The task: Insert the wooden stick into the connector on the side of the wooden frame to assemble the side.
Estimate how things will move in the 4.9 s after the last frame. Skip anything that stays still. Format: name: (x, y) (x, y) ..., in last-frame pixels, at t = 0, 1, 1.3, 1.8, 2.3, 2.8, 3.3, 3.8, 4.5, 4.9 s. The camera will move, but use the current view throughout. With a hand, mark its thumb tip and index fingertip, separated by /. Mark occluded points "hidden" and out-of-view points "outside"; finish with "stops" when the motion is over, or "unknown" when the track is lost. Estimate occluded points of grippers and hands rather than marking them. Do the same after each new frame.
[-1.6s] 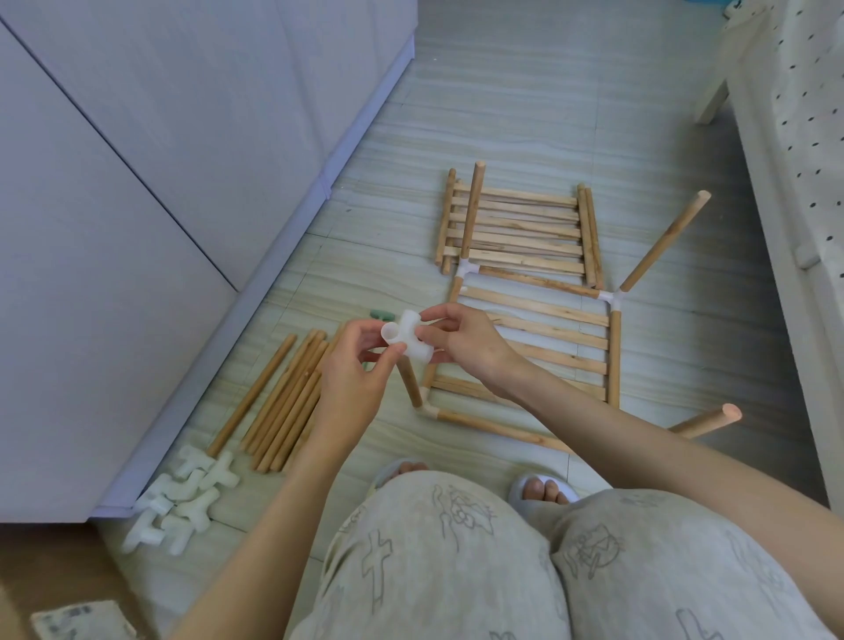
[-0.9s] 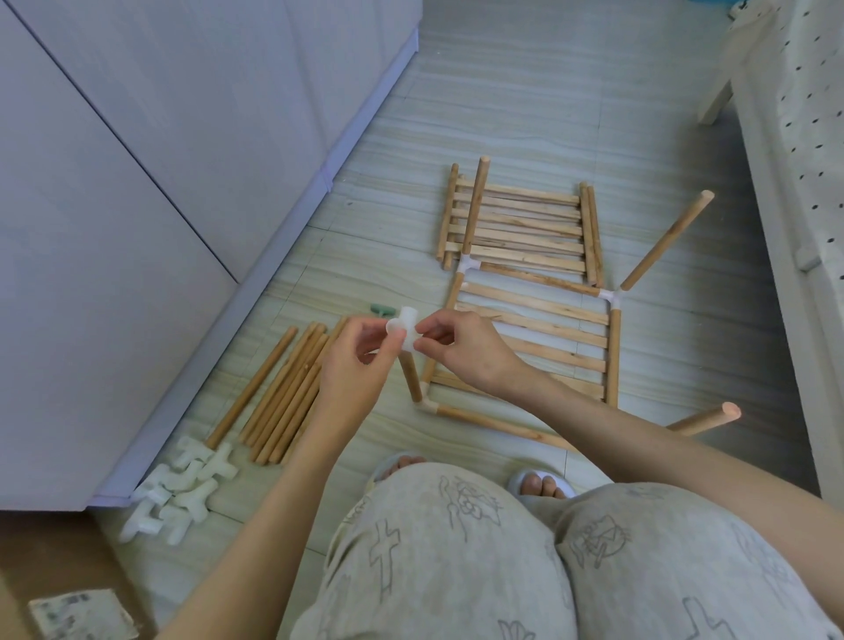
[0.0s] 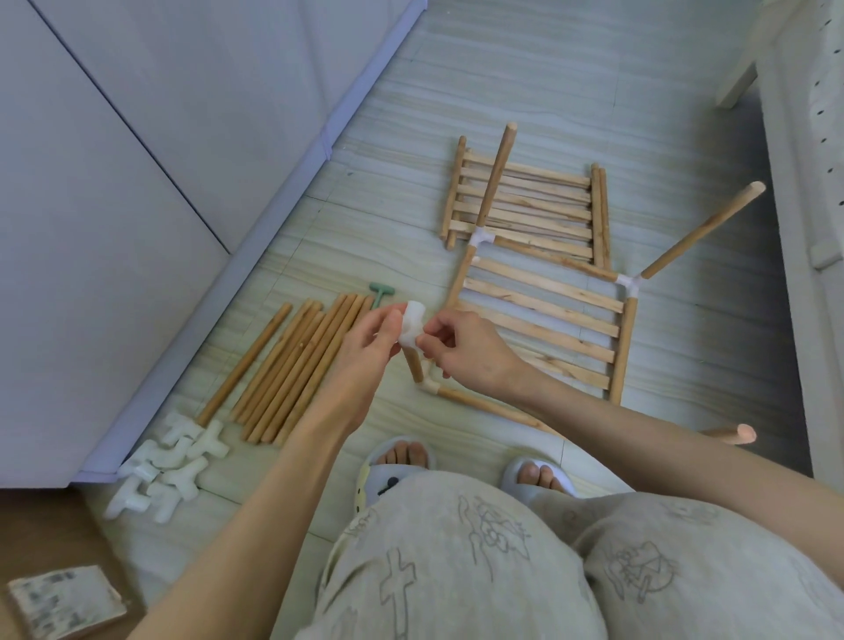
white plastic connector: (413, 325) (424, 360) (428, 352) (425, 344) (429, 334) (430, 327) (431, 332) (433, 333) (439, 326) (439, 326)
left hand: (397, 311)/(416, 306) (447, 307)/(426, 324) (447, 295)/(436, 318) (435, 305)/(446, 329) (426, 298)/(445, 339) (424, 350)/(433, 329) (427, 357)/(437, 353) (425, 357)/(436, 348) (387, 391)/(400, 371) (320, 428)/(319, 400)
right hand: (417, 335)/(423, 344) (413, 375)/(432, 381) (422, 371)/(431, 382) (439, 349)/(434, 360) (444, 340)/(438, 348) (442, 336)/(443, 298) (436, 341)/(420, 312) (440, 350)/(423, 317) (463, 410)/(457, 400) (390, 402)/(394, 402)

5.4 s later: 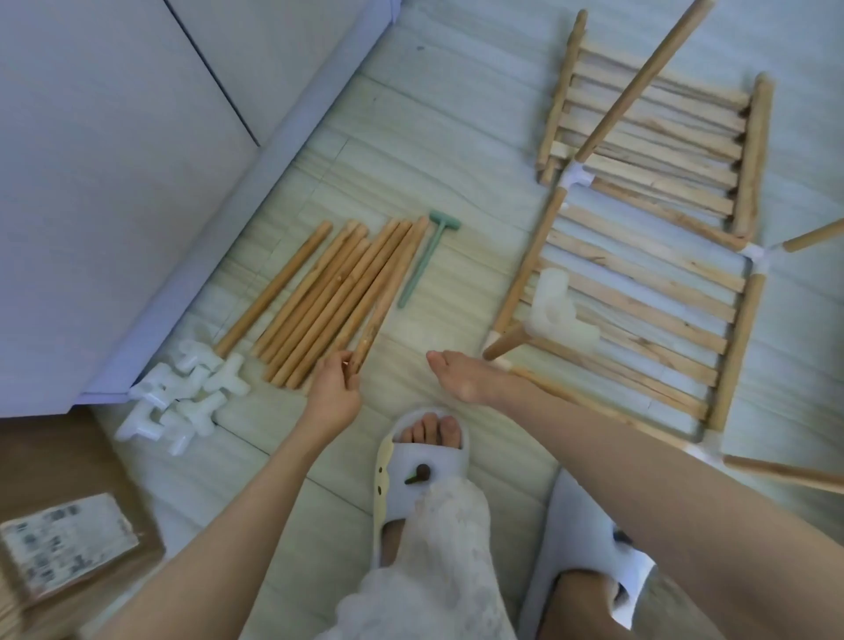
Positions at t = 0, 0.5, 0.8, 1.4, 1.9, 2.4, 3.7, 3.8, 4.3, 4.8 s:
round wooden stick: (388, 297) (471, 162) (787, 297) (839, 388) (751, 397) (713, 376) (698, 376) (715, 388) (701, 368) (701, 368)
left hand: (351, 373)/(346, 353) (370, 288)/(372, 247) (623, 342)/(630, 286) (556, 275)/(543, 253) (544, 276)/(539, 256) (538, 279)/(552, 282) (520, 233)/(537, 248) (480, 265)/(493, 271) (286, 385)/(306, 378) (241, 383)/(224, 364)
right hand: (429, 350)/(432, 360) (530, 273)/(501, 267) (705, 348)/(698, 307) (770, 376)/(807, 412) (726, 402)/(730, 417) (681, 392)/(689, 363) (692, 388)/(664, 373) (628, 402)/(602, 391) (369, 360)/(374, 345) (390, 395)/(392, 364)

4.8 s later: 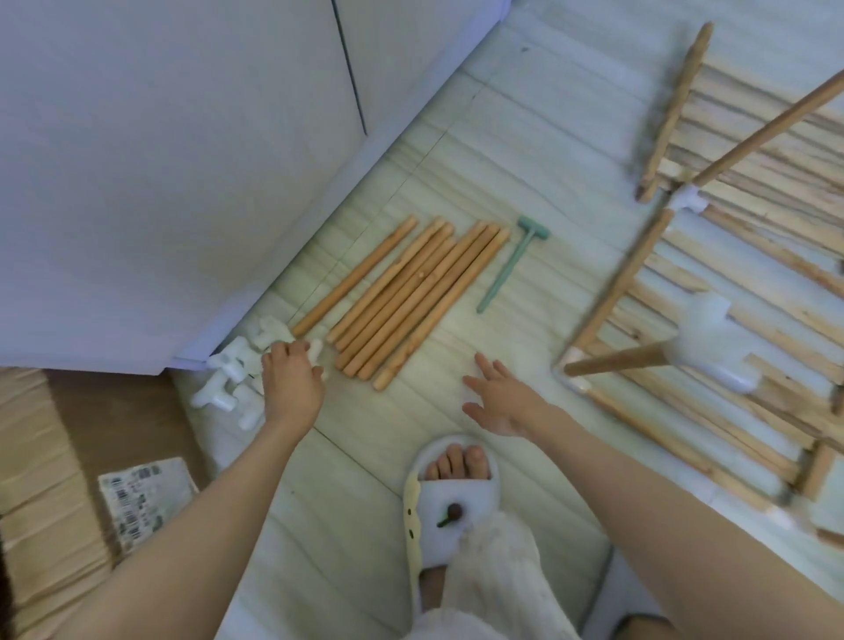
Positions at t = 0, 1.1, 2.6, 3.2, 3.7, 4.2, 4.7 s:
white plastic connector: hidden hidden (754, 298) outside hidden hidden hidden

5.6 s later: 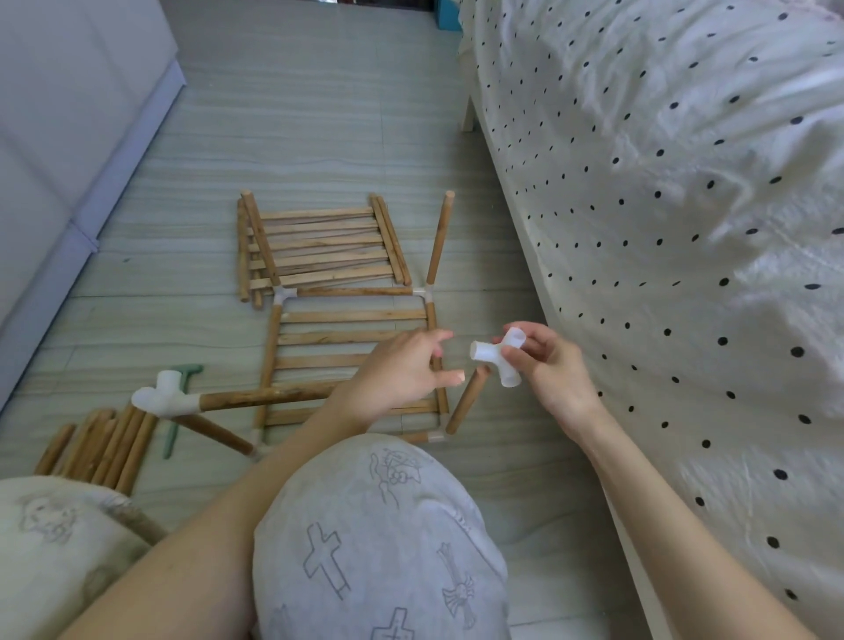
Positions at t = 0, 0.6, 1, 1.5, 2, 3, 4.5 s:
round wooden stick: (323, 391) (328, 384) (324, 388) (322, 389) (319, 392) (309, 391) (307, 413)
white plastic connector: (501, 355) (492, 369) (475, 370) (479, 373) (477, 380) (463, 382) (456, 403)
left hand: (462, 372)/(456, 328) (452, 374)/(457, 360) (466, 385)/(466, 360) (465, 377)/(463, 368) (465, 385)/(465, 376) (443, 381)/(446, 380) (453, 389)/(440, 401)
right hand: (504, 346)/(501, 330) (489, 360)/(489, 346) (470, 364)/(465, 346) (491, 367)/(477, 401) (478, 347)/(479, 396) (489, 371)/(453, 385) (474, 342)/(455, 374)

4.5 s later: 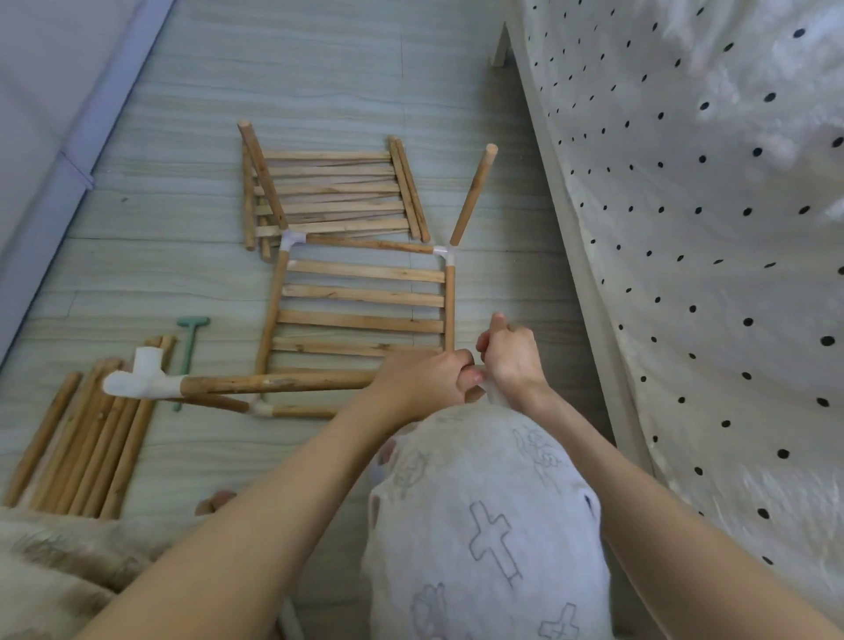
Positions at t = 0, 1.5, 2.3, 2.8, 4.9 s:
round wooden stick: (323, 381) (336, 356) (326, 360) (321, 368) (284, 393)
white plastic connector: (483, 379) (490, 340) (492, 356) (488, 364) (449, 392)
slatted wooden frame with upright posts: (360, 323) (360, 323) (360, 321) (358, 322) (338, 314)
left hand: (482, 365)/(464, 374) (418, 338)/(402, 348) (524, 348)/(490, 350) (500, 347)/(478, 355) (460, 380)/(425, 408)
right hand: (505, 313)/(483, 348) (487, 298)/(469, 310) (480, 372)/(471, 393) (478, 378)/(470, 390) unknown

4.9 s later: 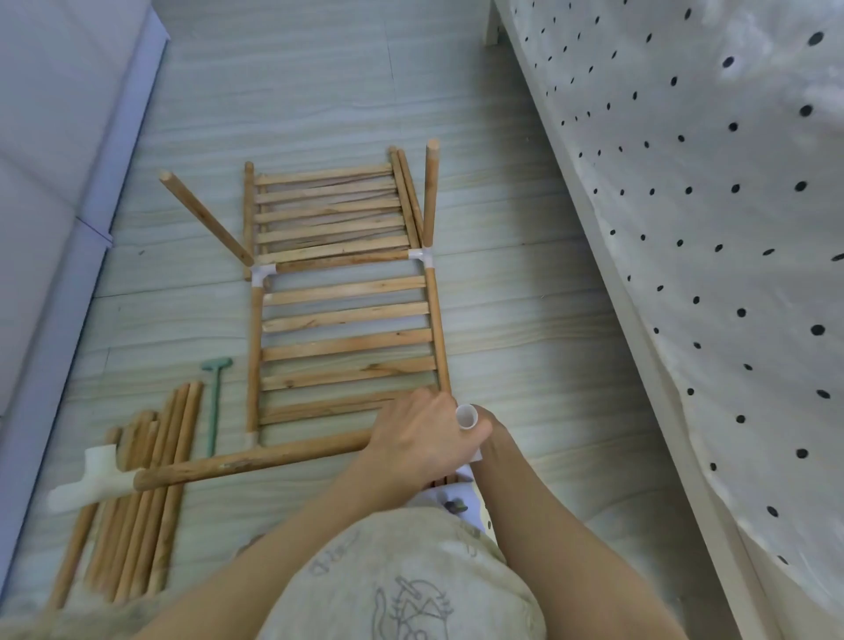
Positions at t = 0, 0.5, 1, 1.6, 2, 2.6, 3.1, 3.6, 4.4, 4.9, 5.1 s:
round wooden stick: (290, 453) (284, 449) (256, 424) (248, 425) (254, 425) (258, 420) (275, 435) (276, 444) (255, 430) (260, 430) (261, 439)
white plastic connector: (467, 426) (462, 423) (428, 404) (425, 404) (431, 405) (446, 388) (464, 385) (468, 385) (435, 335) (430, 342) (433, 346)
slatted wooden frame with upright posts: (348, 346) (341, 338) (329, 332) (317, 346) (293, 353) (280, 357) (281, 356) (286, 362) (289, 380) (293, 399) (297, 401)
left hand: (477, 412)/(443, 447) (469, 406)/(432, 439) (440, 403)/(401, 394) (450, 422)/(441, 392) (455, 396)/(458, 410) (457, 383)/(459, 396) (470, 396)/(466, 405) (474, 396)/(472, 405) (453, 397)/(440, 368) (412, 379)/(390, 362) (413, 374)/(391, 378)

